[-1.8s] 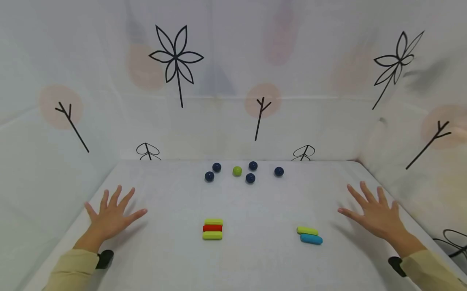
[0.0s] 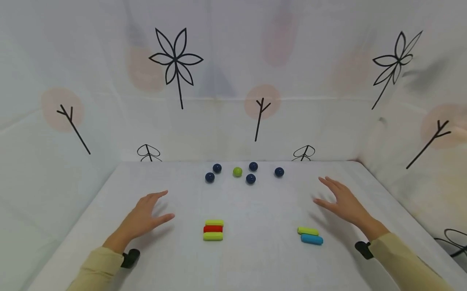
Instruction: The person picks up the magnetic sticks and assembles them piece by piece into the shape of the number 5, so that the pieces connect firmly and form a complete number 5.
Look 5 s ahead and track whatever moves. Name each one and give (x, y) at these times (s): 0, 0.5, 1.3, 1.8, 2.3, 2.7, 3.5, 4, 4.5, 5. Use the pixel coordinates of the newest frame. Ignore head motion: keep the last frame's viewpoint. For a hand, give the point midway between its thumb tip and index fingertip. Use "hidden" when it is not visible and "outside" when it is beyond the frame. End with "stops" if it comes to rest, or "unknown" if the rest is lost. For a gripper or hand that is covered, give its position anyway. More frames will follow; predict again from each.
yellow-green magnetic stick: (215, 222) (215, 222) (215, 222) (215, 222) (215, 222) (215, 222) (215, 221) (219, 216) (227, 215) (238, 218)
dark blue magnetic ball: (279, 172) (279, 172) (279, 172) (279, 172) (279, 172) (279, 172) (277, 174) (280, 178) (281, 180) (281, 183)
left hand: (176, 204) (187, 206) (201, 212) (211, 217) (217, 221) (219, 222) (219, 221) (224, 217) (232, 217) (242, 219)
right hand: (325, 192) (317, 188) (305, 182) (300, 179) (296, 176) (292, 173) (286, 175) (286, 179) (288, 181) (288, 184)

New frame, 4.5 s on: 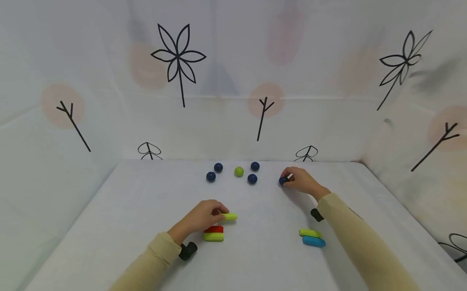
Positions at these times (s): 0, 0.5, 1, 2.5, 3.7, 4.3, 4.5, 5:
yellow-green magnetic stick: (228, 216) (239, 219) (247, 224) (248, 223) (250, 216) stops
dark blue magnetic ball: (283, 181) (283, 183) (283, 185) (273, 202) (264, 218) stops
left hand: (233, 218) (243, 220) (252, 224) (252, 223) (254, 217) (251, 216) (246, 216) (235, 211)
right hand: (290, 182) (290, 184) (290, 185) (279, 204) (270, 219) stops

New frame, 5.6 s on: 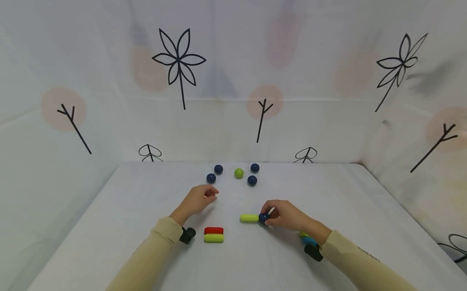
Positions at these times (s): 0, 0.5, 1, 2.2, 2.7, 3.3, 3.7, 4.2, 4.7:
dark blue magnetic ball: (211, 179) (211, 179) (211, 179) (213, 183) (218, 189) (226, 204) (231, 214) (234, 218) (234, 219)
left hand: (223, 197) (217, 185) (214, 176) (221, 182) (227, 188) (234, 204) (239, 215) (243, 219) (238, 218)

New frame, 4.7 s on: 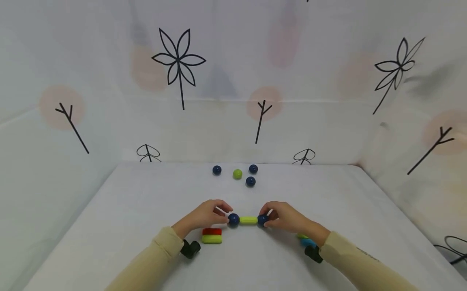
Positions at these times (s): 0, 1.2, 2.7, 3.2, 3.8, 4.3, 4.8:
red magnetic stick: (212, 231) (213, 230) (229, 233) (233, 233) stops
left hand: (237, 219) (224, 230) (237, 221) (240, 222) (241, 222) (241, 218) (241, 216)

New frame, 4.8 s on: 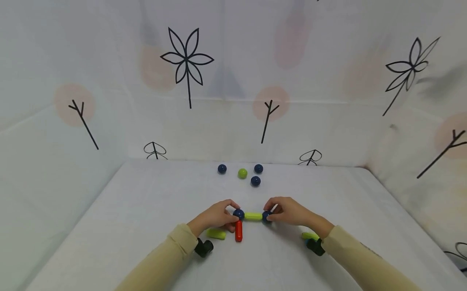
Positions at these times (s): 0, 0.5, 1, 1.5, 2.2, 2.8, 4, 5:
dark blue magnetic ball: (255, 181) (255, 181) (255, 181) (255, 181) (256, 183) (259, 187) (258, 194) (252, 217)
right hand: (273, 216) (272, 202) (270, 193) (269, 185) (265, 183) (267, 189) (263, 196) (258, 218)

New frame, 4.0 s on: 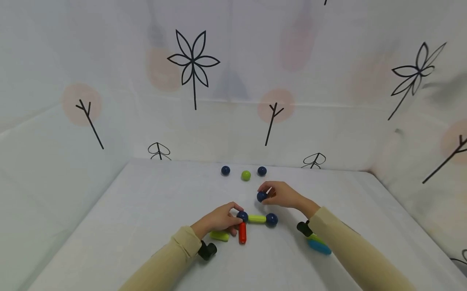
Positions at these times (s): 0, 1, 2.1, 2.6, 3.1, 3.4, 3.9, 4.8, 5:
dark blue magnetic ball: (262, 196) (256, 219) (250, 248) (248, 250) stops
right hand: (267, 198) (262, 220) (256, 250) (255, 250) (271, 244) (281, 242) (297, 240) (319, 239) (322, 239)

